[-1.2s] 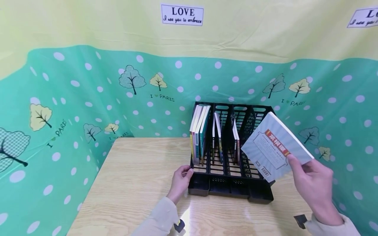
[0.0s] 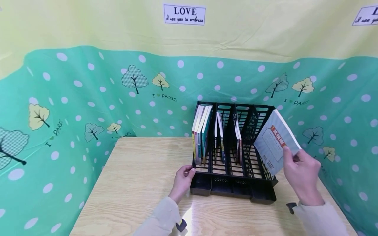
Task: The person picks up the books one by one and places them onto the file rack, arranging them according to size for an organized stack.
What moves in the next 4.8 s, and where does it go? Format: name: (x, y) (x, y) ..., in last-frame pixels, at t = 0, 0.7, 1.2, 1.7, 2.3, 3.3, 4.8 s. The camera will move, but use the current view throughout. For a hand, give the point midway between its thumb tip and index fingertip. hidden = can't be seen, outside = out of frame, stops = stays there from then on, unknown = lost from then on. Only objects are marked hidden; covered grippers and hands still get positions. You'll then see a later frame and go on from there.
pale blue book with red title band: (275, 143) (268, 140) (265, 139) (261, 138) (260, 136) (258, 139) hidden
right hand: (287, 146) (276, 141) (271, 139) (266, 139) (261, 139) (257, 142) unknown

